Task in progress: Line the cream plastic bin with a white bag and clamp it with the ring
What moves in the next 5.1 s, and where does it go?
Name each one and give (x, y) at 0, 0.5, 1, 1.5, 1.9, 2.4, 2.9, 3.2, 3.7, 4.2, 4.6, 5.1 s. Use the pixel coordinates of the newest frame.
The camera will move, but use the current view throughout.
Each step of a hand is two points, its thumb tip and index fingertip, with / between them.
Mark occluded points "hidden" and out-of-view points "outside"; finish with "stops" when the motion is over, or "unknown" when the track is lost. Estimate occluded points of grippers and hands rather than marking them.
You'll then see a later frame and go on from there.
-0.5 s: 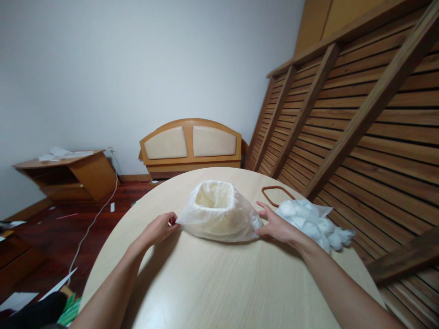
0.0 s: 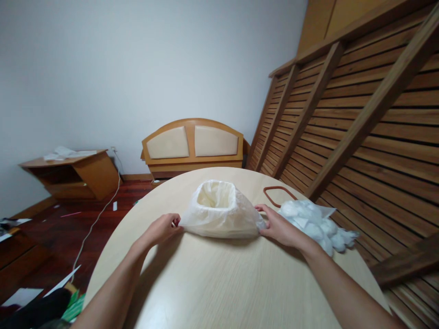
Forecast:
cream plastic bin: (217, 210) (217, 211) (217, 212) (217, 213) (220, 220) (246, 229) (242, 239) (237, 247) (237, 247) (235, 244) (233, 241) (227, 238)
white plastic liner bag: (219, 214) (218, 214) (216, 215) (217, 216) (220, 223) (239, 225) (239, 231) (235, 235) (235, 233) (234, 235) (233, 234) (227, 236)
left hand: (183, 228)/(179, 228) (205, 222)/(191, 194) (202, 220)/(204, 200) (200, 220)/(212, 210) (212, 230)/(219, 225) (232, 272)/(242, 267) (226, 258)/(232, 243) (224, 249)/(231, 226) (220, 247)/(233, 231) (216, 243)/(231, 232) (214, 236)/(227, 225) (204, 222)/(214, 213)
right hand: (259, 231)/(252, 210) (234, 229)/(244, 197) (237, 229)/(234, 205) (235, 234)/(223, 228) (242, 229)/(236, 215) (259, 211)/(254, 200) (248, 224)/(240, 221) (241, 235)/(232, 233) (238, 240)/(227, 238) (249, 257)/(231, 216) (245, 249)/(234, 223) (246, 236)/(238, 207)

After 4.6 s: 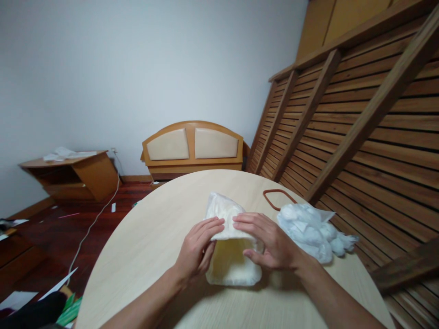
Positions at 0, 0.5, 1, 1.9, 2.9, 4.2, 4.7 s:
cream plastic bin: (233, 245) (226, 242) (223, 241) (230, 230) (227, 226) stops
white plastic liner bag: (232, 238) (226, 239) (223, 239) (230, 234) (227, 231) stops
left hand: (213, 240)/(226, 229) (204, 225)/(213, 216) (199, 219)/(207, 210) (208, 239)/(215, 226) (209, 232)/(217, 217) (212, 243)/(228, 230) (210, 234)/(207, 209)
right hand: (244, 252)/(233, 226) (245, 240)/(237, 211) (249, 243)/(238, 241) (260, 225)/(251, 228) (248, 226)/(243, 217) (242, 232)/(238, 218) (243, 229)/(239, 212)

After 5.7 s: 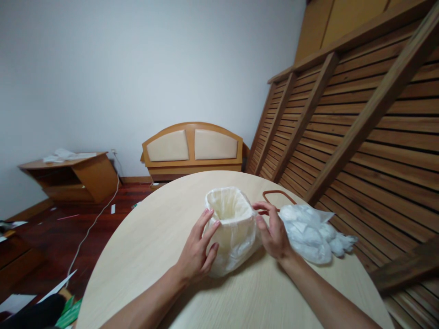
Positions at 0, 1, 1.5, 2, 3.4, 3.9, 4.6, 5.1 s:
cream plastic bin: (228, 229) (219, 239) stops
white plastic liner bag: (229, 234) (218, 247) (222, 247) stops
brown square clamp ring: (280, 201) (280, 201) (280, 201) (280, 201) (262, 198) (244, 188) (223, 216) (214, 233)
left hand: (213, 242)/(220, 222) (195, 220)/(199, 202) (200, 241)/(204, 206) (203, 241)/(212, 222) (207, 242)/(216, 237) (206, 240)/(215, 237) (191, 219)/(183, 198) (192, 219)/(197, 210)
right hand: (256, 216)/(254, 203) (242, 237)/(238, 219) (251, 234)/(243, 204) (255, 211)/(253, 203) (264, 211)/(257, 207) (260, 209)/(253, 201) (259, 233)/(248, 227) (257, 235)/(248, 227)

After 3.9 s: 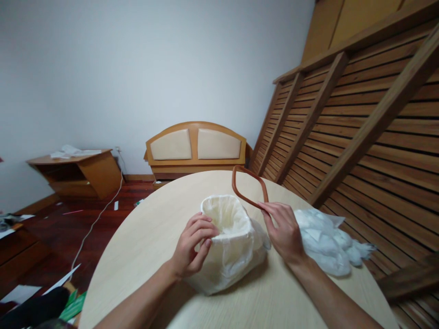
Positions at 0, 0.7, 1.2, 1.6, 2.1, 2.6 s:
brown square clamp ring: (250, 188) (229, 216) (220, 234) (192, 193) (192, 187) (207, 200)
left hand: (210, 240)/(219, 237) (195, 219)/(187, 197) (195, 219)/(200, 210) (185, 206)/(188, 203) (187, 206)/(187, 204) (189, 214)/(191, 206)
right hand: (264, 211)/(257, 203) (263, 235)/(252, 229) (261, 237)/(253, 229) (249, 244)/(242, 235) (247, 249)/(240, 242) (252, 246)/(248, 229)

